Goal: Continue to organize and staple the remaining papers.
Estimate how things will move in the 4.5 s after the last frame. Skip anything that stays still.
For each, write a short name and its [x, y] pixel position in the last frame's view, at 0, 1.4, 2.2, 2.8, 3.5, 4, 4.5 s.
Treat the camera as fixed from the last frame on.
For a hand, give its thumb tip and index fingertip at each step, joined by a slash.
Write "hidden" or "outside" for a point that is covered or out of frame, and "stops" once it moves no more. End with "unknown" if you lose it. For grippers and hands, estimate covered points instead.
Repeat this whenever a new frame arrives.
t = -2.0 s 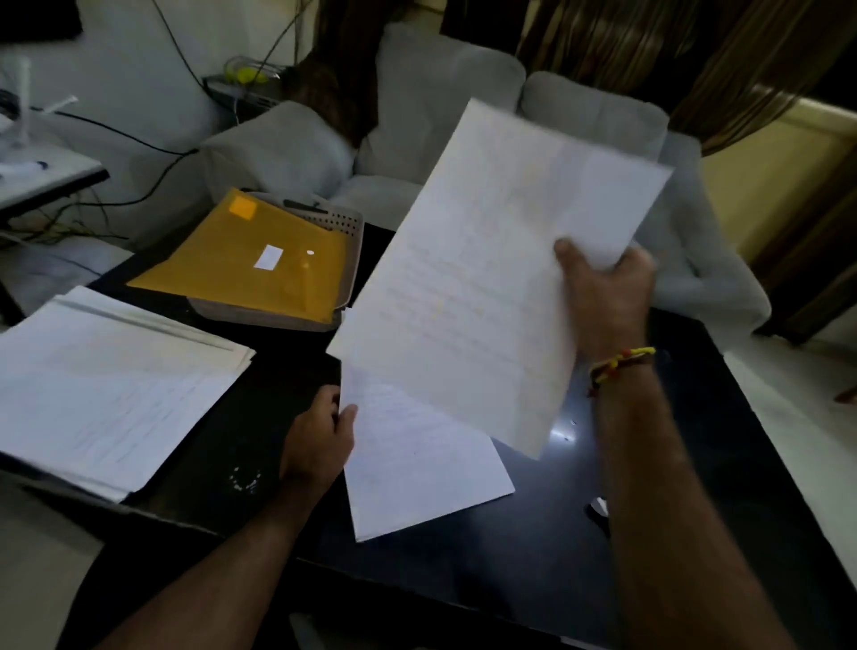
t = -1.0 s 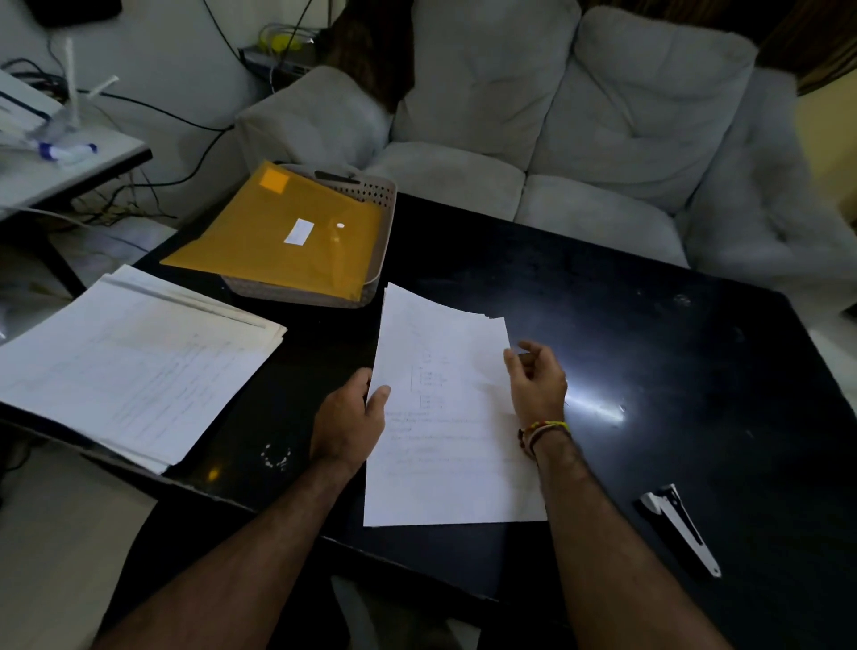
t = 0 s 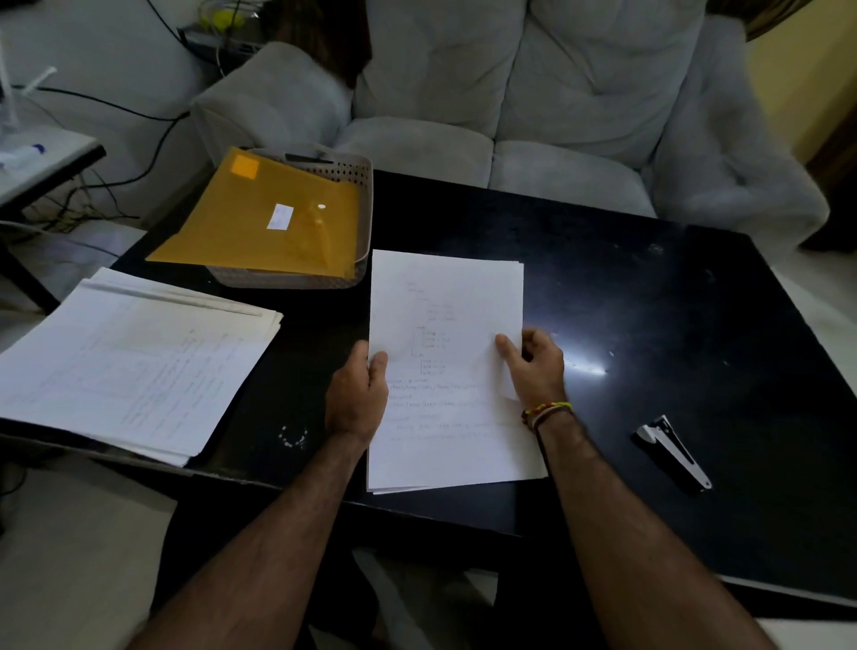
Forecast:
thin set of handwritten papers: [449, 373] [484, 313] [484, 295] [511, 313] [458, 457] [454, 483] [454, 483]
small metal stapler: [674, 452] [674, 452] [674, 452] [674, 452] [600, 330] [490, 340] [488, 337]
left hand: [380, 354]/[379, 364] [422, 238]/[391, 216] [424, 248]/[404, 238] [440, 244]/[424, 237] [457, 345]/[444, 329] [447, 373]/[439, 367] [453, 373]/[442, 363]
right hand: [499, 340]/[508, 338] [520, 280]/[537, 275] [531, 276]/[528, 282] [620, 306]/[600, 315] [574, 331]/[582, 332] [462, 363]/[474, 340] [468, 369]/[469, 340]

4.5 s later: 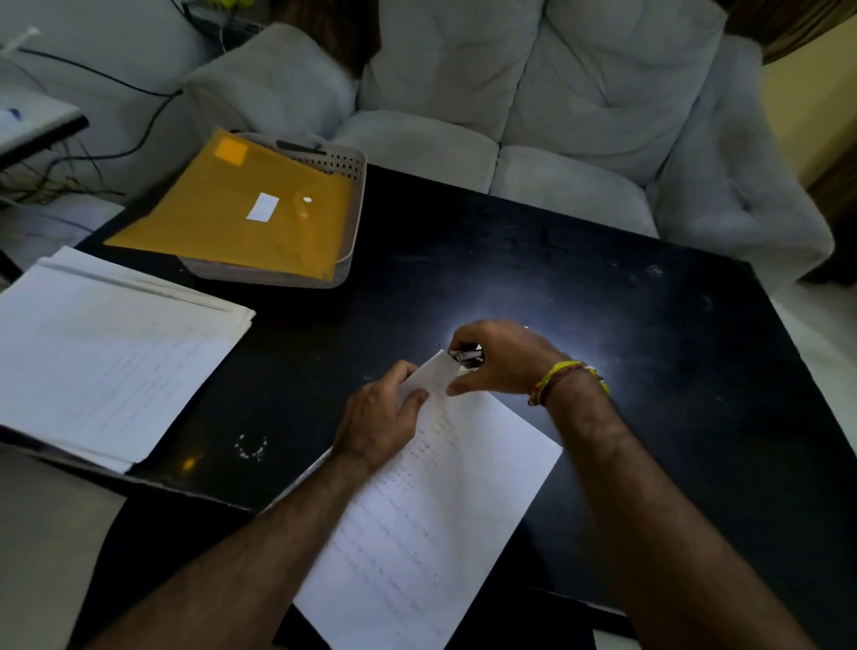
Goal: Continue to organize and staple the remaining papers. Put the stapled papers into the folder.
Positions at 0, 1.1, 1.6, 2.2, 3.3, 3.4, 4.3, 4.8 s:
thin set of handwritten papers: [422, 509] [417, 514] [412, 532] [410, 517] [398, 430] [359, 415] [26, 350] [57, 365]
small metal stapler: [471, 354] [456, 358] [465, 374] [457, 364] [529, 427] [517, 414] hidden hidden
left hand: [431, 389]/[421, 377] [432, 391]/[422, 379] [430, 393]/[419, 392] [428, 393]/[417, 396] [346, 357]/[339, 359] [305, 348]/[299, 353] outside outside
right hand: [447, 387]/[452, 355] [426, 375]/[437, 360] [429, 381]/[444, 364] [435, 362]/[429, 330] [506, 415]/[539, 415] [486, 395]/[523, 400] [89, 275]/[105, 258] [94, 282]/[161, 276]

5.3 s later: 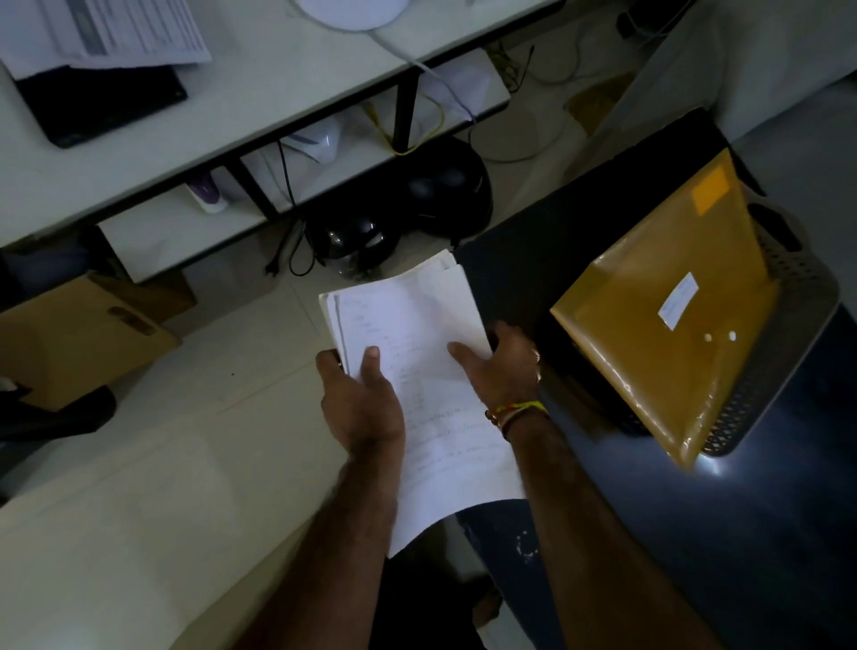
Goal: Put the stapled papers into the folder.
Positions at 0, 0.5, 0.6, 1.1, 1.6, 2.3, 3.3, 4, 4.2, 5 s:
thick stack of white papers: [428, 395] [474, 279] [462, 284] [509, 304] outside outside outside stops
yellow plastic folder: [672, 308] [672, 308] [672, 308] [672, 308] [672, 308] [672, 308] [672, 308] [677, 306] [710, 342] outside
grey perforated plastic basket: [777, 328] [777, 328] [777, 328] [777, 328] [777, 328] [777, 328] [777, 328] [734, 325] [738, 345] outside
left hand: [372, 344]/[348, 352] [436, 300]/[396, 286] [425, 306]/[386, 297] [460, 321]/[422, 298] outside outside outside [638, 316]/[591, 268] [669, 359]/[628, 304] [809, 548]/[783, 478]
right hand: [452, 343]/[480, 333] [517, 322]/[542, 312] [504, 333]/[526, 328] [529, 339]/[552, 333] outside outside outside [753, 438]/[756, 432] [779, 467]/[770, 458] outside

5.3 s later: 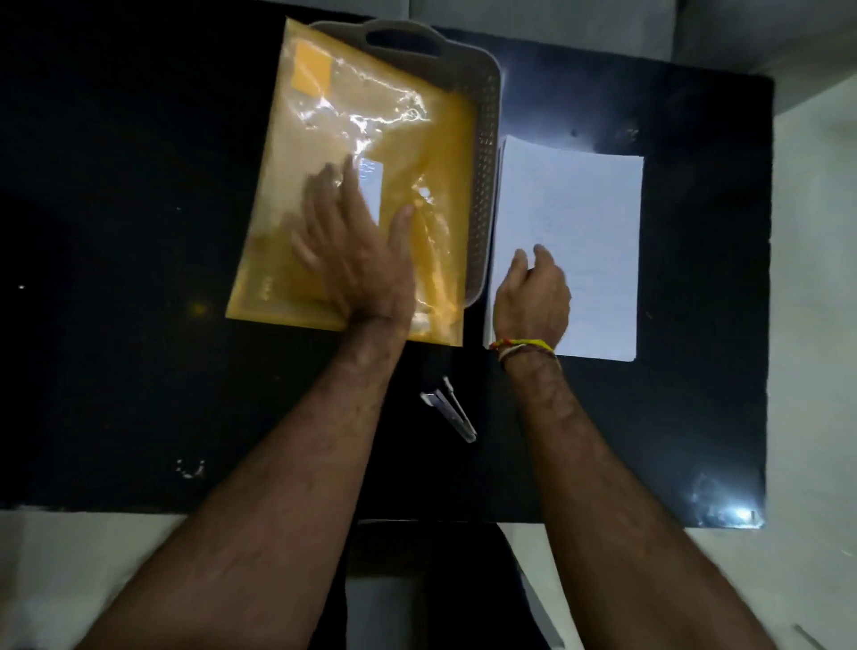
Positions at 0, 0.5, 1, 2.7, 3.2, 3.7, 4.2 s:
thick stack of white papers: [569, 248] [563, 248] [569, 251] hidden hidden [470, 210] [515, 195]
yellow plastic folder: [362, 194] [362, 194] [362, 194] hidden hidden [290, 202] [308, 185]
left hand: [409, 202]/[345, 160] [524, 270]/[480, 227] [543, 274]/[476, 235] unknown
right hand: [525, 252]/[542, 245] [609, 253]/[640, 271] [610, 261]/[617, 265] unknown

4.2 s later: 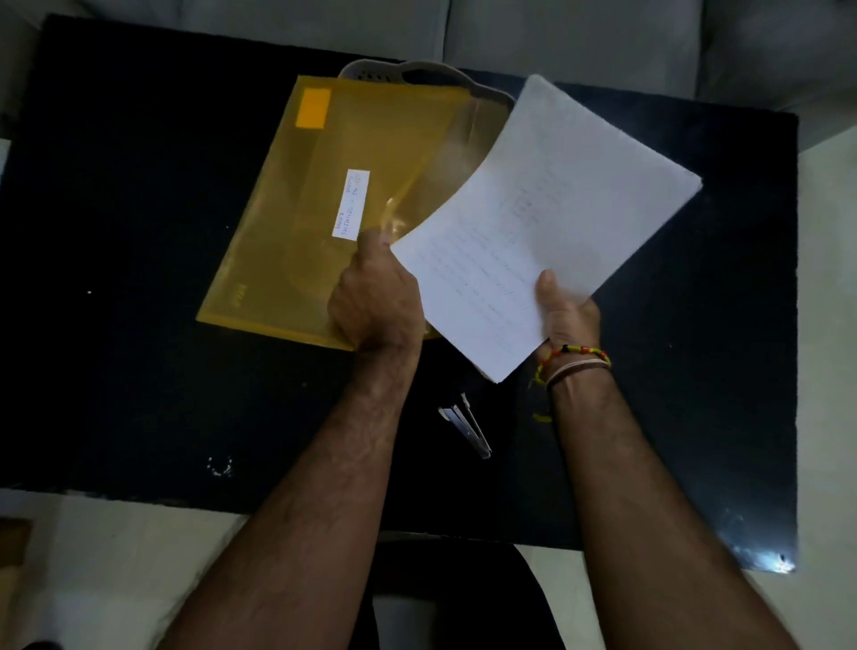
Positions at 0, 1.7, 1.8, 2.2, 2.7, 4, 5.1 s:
thick stack of white papers: [536, 225] hidden [376, 222] [376, 222] [376, 222] [376, 222] [388, 235]
yellow plastic folder: [348, 212] hidden [374, 212] [392, 225] [384, 229] stops

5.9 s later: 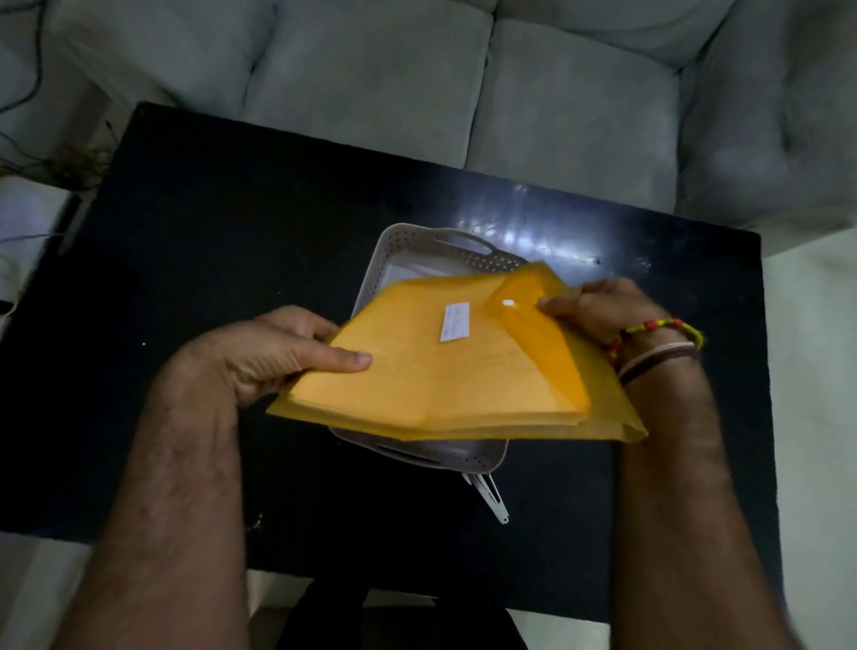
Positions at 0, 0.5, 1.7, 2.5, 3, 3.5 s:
thick stack of white papers: [442, 355] [446, 305] [481, 271] [488, 299] stops
small metal stapler: [489, 496] [489, 496] [489, 496] [489, 496] [458, 468] [456, 483]
yellow plastic folder: [453, 351] [450, 297] [484, 266] [495, 296] stops
grey perforated plastic basket: [435, 342] [435, 342] [484, 299] [487, 322] stops
left hand: [370, 371]/[367, 356] [378, 354]/[362, 334] [427, 332]/[406, 287] [456, 385]/[439, 335] [408, 465]/[405, 452] [421, 458]/[419, 441]
right hand: [533, 295]/[553, 301] [492, 340]/[519, 327] [524, 325]/[557, 297] [528, 390]/[555, 374] [465, 488]/[468, 472] [455, 464]/[474, 446]

